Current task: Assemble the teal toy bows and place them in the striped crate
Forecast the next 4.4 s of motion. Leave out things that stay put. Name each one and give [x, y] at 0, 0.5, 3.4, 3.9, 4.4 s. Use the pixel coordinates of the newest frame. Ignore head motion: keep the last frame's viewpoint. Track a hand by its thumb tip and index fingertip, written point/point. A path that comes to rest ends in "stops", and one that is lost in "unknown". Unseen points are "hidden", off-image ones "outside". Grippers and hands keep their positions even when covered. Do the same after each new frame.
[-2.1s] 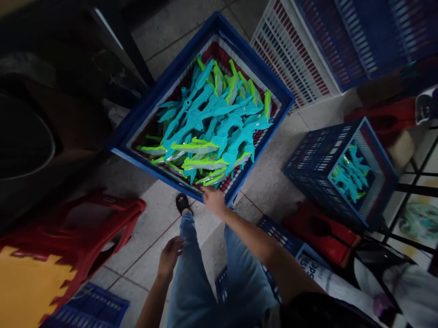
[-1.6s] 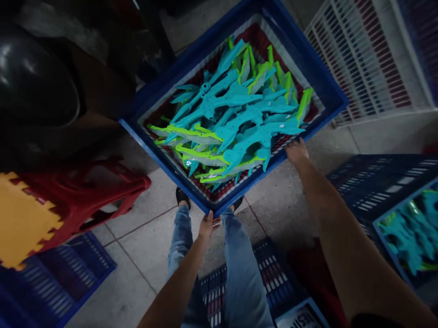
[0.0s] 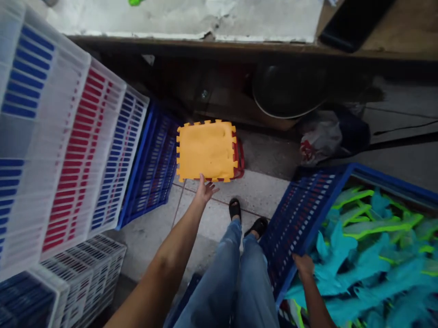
blue plastic crate of toy bows: [359, 251] [376, 246] [329, 259] [324, 230] [284, 148]
red stool with yellow foam pad: [209, 151] [206, 155] [210, 160] [200, 156] [183, 149]
right hand: [294, 253]/[297, 255] [279, 218]/[282, 218] [305, 197]/[316, 199] [280, 193]/[280, 193] [270, 135]/[272, 135]

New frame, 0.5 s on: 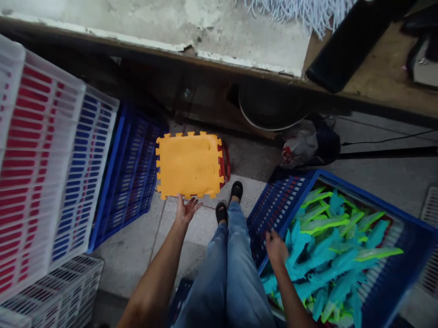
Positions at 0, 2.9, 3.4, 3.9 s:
blue plastic crate of toy bows: [342, 251] [306, 264] [302, 240] [270, 166]
red stool with yellow foam pad: [192, 165] [196, 170] [184, 170] [165, 170]
right hand: [265, 227]/[267, 225] [287, 207]/[296, 208] [265, 203]/[265, 204] [257, 151]/[259, 149]

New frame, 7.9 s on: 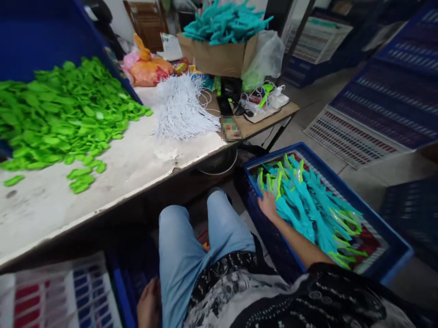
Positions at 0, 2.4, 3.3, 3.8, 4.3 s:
blue plastic crate of toy bows: [322, 214] [312, 212] [309, 186] stops
right hand: [257, 199]/[255, 192] [263, 214]/[263, 213] [255, 139]/[256, 122] [288, 217]/[291, 213] [241, 137]/[237, 120]

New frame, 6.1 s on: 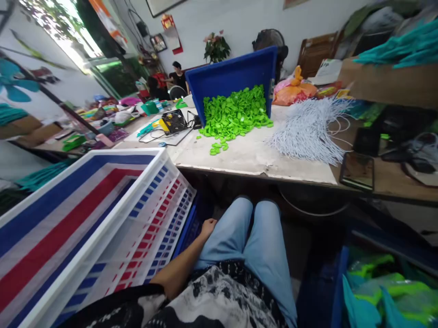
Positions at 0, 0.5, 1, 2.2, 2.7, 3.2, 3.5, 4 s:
bunch of teal toy bows: hidden hidden hidden hidden [251, 231] [238, 228] [239, 229] [233, 229]

